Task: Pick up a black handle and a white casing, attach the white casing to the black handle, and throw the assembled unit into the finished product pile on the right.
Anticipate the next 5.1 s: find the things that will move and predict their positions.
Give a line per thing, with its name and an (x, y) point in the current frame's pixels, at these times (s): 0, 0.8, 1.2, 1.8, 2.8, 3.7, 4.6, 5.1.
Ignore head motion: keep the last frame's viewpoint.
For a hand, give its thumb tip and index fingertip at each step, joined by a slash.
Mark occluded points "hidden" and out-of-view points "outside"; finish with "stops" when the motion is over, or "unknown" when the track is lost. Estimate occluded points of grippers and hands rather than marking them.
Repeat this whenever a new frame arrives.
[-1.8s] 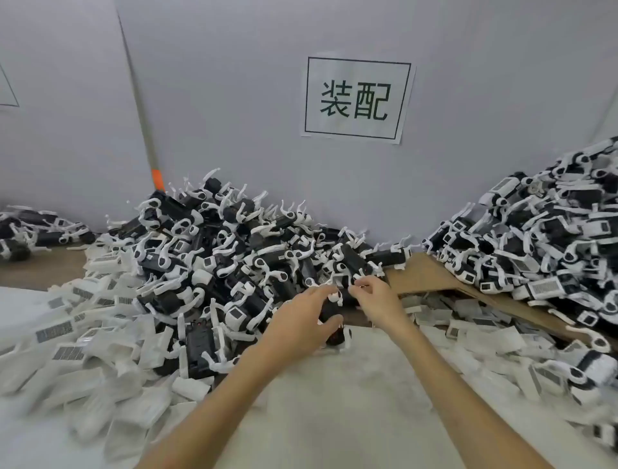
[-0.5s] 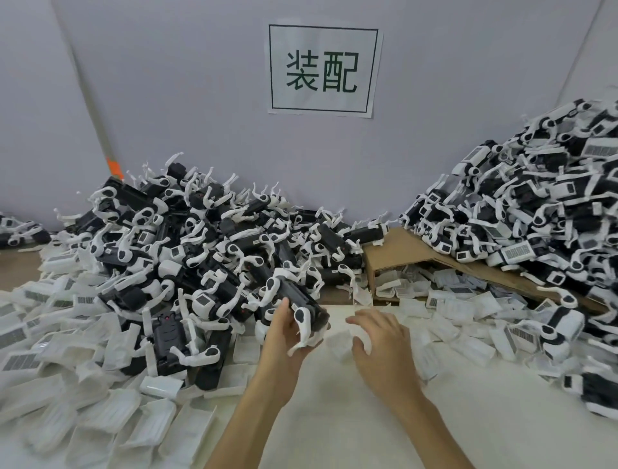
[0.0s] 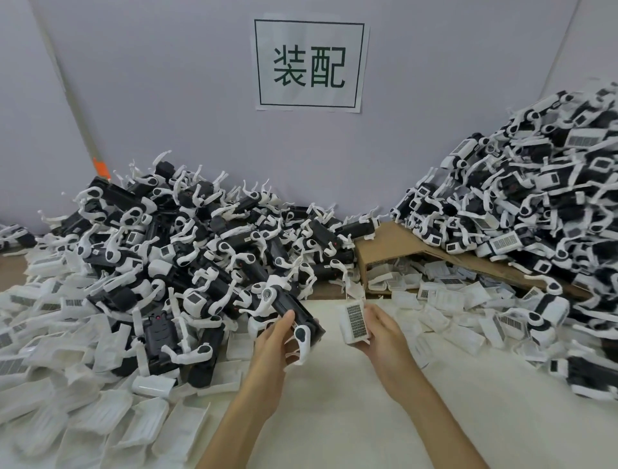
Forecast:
black handle with white legs: (294, 313) (329, 329) (338, 332) (334, 329) (328, 320) (329, 319) (310, 330) (334, 331)
white casing with grille: (354, 322) (345, 323) (347, 327) (341, 325) (331, 325) (331, 325) (310, 340) (335, 335)
left hand: (296, 315)/(304, 319) (327, 326)/(342, 328) (337, 328)/(351, 336) (326, 323)/(348, 330) (337, 340)/(342, 321) (344, 336)/(344, 317) (310, 345)/(318, 320) (333, 352)/(325, 307)
right hand: (362, 311)/(349, 310) (352, 306)/(339, 307) (348, 316)/(325, 323) (349, 308)/(326, 314) (323, 319)/(323, 314) (327, 321)/(325, 314) (312, 342)/(322, 324) (333, 346)/(351, 319)

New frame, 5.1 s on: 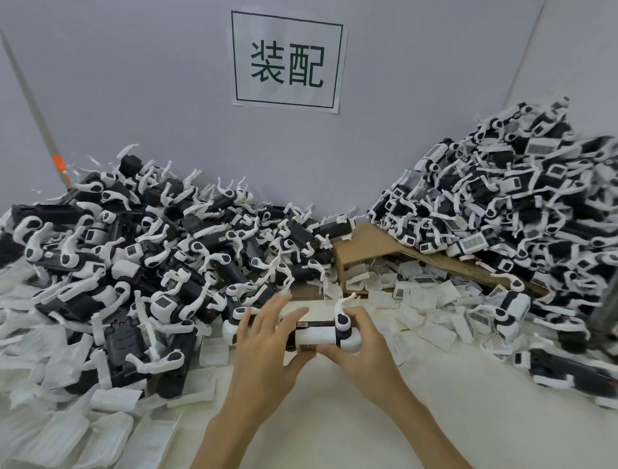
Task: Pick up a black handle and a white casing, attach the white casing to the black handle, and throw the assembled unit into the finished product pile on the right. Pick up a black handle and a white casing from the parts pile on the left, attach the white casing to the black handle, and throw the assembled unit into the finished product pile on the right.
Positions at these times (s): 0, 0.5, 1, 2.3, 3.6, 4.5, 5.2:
black handle with white legs: (314, 332) (299, 328) (397, 188) (516, 99) stops
white casing with grille: (315, 336) (303, 331) (400, 181) (519, 97) stops
black handle with white legs: hidden hidden hidden (267, 292) (280, 315) (288, 327) (300, 333)
white casing with grille: hidden hidden hidden hidden hidden (343, 326) (327, 322)
left hand: (312, 353)/(304, 307) (296, 324)/(285, 312) (259, 308)/(274, 305) (252, 326)/(266, 321) (308, 328)/(303, 309) (293, 326)/(297, 321) (293, 323)/(310, 326)
right hand: (312, 347)/(331, 318) (317, 340)/(319, 310) (421, 188)/(409, 192) (275, 279)/(282, 257) (291, 307)/(289, 299) (351, 316)/(338, 306) (333, 324)/(321, 301)

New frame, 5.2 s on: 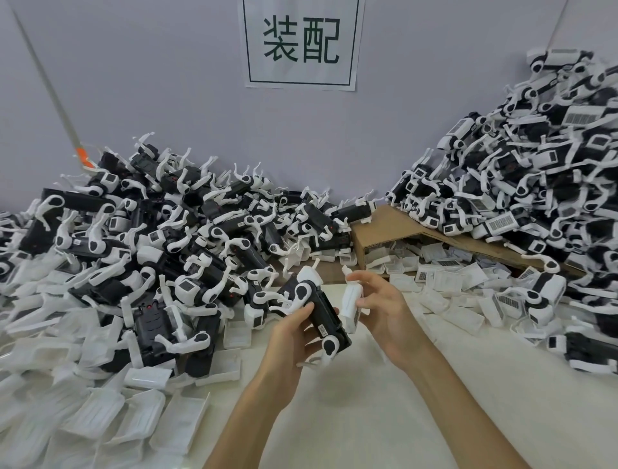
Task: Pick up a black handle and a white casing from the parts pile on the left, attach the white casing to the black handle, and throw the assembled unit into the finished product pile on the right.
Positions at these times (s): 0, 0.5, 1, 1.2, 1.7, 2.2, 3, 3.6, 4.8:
black handle with white legs: (323, 315) (332, 319) (330, 318) (325, 318) (316, 302) (318, 297) (329, 319) (294, 304) (320, 304)
white casing with grille: (351, 305) (341, 306) (334, 306) (328, 308) (318, 296) (320, 295) (328, 324) (299, 307) (322, 306)
left hand: (316, 306)/(332, 309) (327, 306)/(341, 303) (325, 301)/(338, 307) (319, 301)/(335, 304) (307, 295)/(320, 293) (325, 303)/(328, 285) (335, 332)/(335, 308) (294, 291)/(311, 290) (336, 306)/(324, 291)
right hand: (357, 306)/(343, 284) (341, 306)/(331, 272) (341, 304)/(326, 265) (332, 304)/(320, 270) (325, 293)/(305, 305) (322, 298)/(312, 295) (321, 307)/(325, 292) (302, 317)/(299, 307) (326, 294)/(319, 310)

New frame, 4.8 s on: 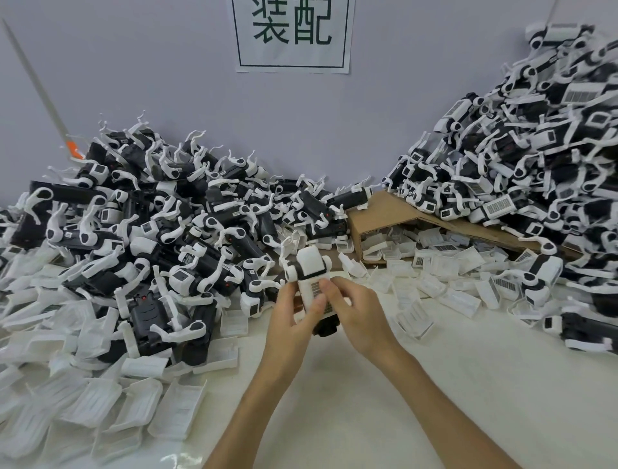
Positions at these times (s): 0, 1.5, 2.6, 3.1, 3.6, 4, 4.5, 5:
black handle with white legs: (315, 290) (329, 312) hidden hidden hidden hidden hidden hidden
white casing with grille: (317, 292) (332, 309) hidden hidden hidden hidden hidden hidden
black handle with white legs: (290, 275) (290, 275) (290, 275) (290, 275) (289, 275) (317, 270) (323, 303) (295, 295)
left hand: (331, 291)/(319, 277) (286, 286)/(289, 281) (302, 296)/(311, 294) (298, 312)/(284, 279) (296, 315)/(284, 281) (298, 308)/(296, 286) (324, 298)/(322, 290) (271, 285)/(302, 287)
right hand: (320, 279)/(314, 296) (349, 308)/(348, 303) (359, 272)/(350, 270) (341, 311)/(328, 313) (302, 271)/(311, 255) (327, 246)/(325, 250) (322, 283)/(312, 277) (397, 318)/(405, 292)

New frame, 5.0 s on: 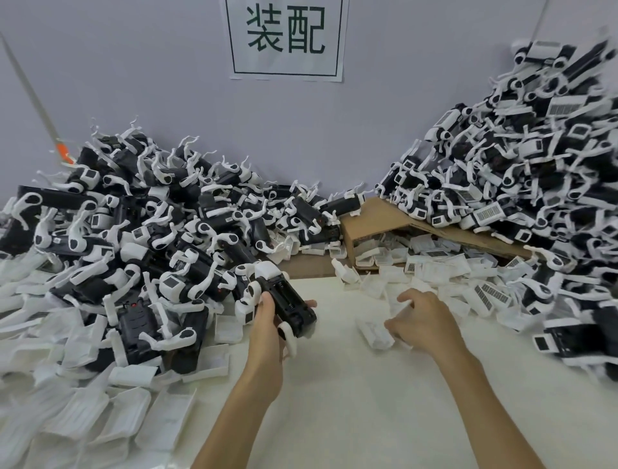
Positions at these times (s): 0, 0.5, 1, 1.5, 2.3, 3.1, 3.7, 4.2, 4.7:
black handle with white legs: (287, 302) (309, 297) (310, 295) (308, 295) (319, 302) (317, 300) (324, 298) stops
white casing with grille: (401, 314) (357, 285) (334, 284) (327, 289) (337, 293) (324, 295) stops
left hand: (263, 292)/(294, 294) (300, 289)/(315, 290) (307, 294)/(309, 295) (310, 296)/(304, 289) (323, 304)/(309, 291) (315, 295)/(313, 295) (337, 307)/(337, 287) (332, 310)/(335, 286) (341, 316)/(336, 287)
right hand: (388, 325)/(397, 298) (353, 298)/(362, 274) (346, 283)/(345, 279) (346, 305)/(332, 274) (342, 285)/(329, 292) (332, 291)/(325, 297) (337, 289)/(315, 295) (334, 291)/(318, 298) (336, 283)/(305, 293)

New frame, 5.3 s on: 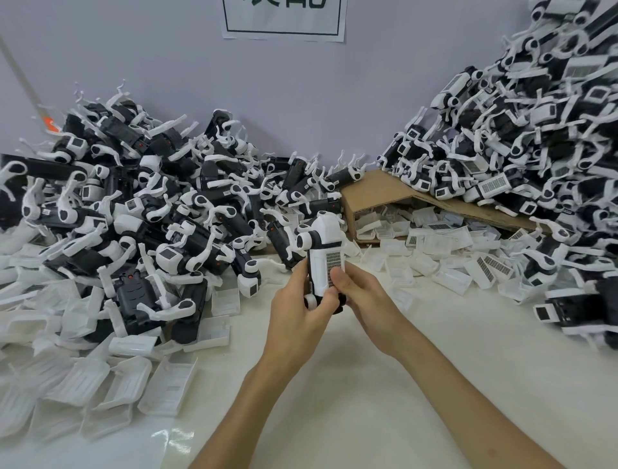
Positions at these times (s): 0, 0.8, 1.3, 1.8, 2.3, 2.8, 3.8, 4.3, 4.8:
black handle with white legs: (325, 264) (320, 271) (309, 284) (323, 283) (331, 282) (316, 294) (346, 244) hidden hidden
white casing with grille: (328, 268) (324, 279) (309, 295) (314, 290) (325, 286) (319, 285) (350, 238) hidden hidden
left hand: (332, 288)/(334, 260) (337, 291)/(323, 269) (300, 305)/(315, 276) (327, 301)/(323, 283) (337, 291)/(329, 263) (310, 279)/(311, 269) (249, 262)/(268, 261) unknown
right hand: (329, 262)/(311, 270) (322, 269)/(308, 268) (310, 295)/(318, 262) (313, 299)/(323, 261) (332, 271)/(336, 264) (326, 271)/(323, 273) (372, 250)/(361, 247) unknown

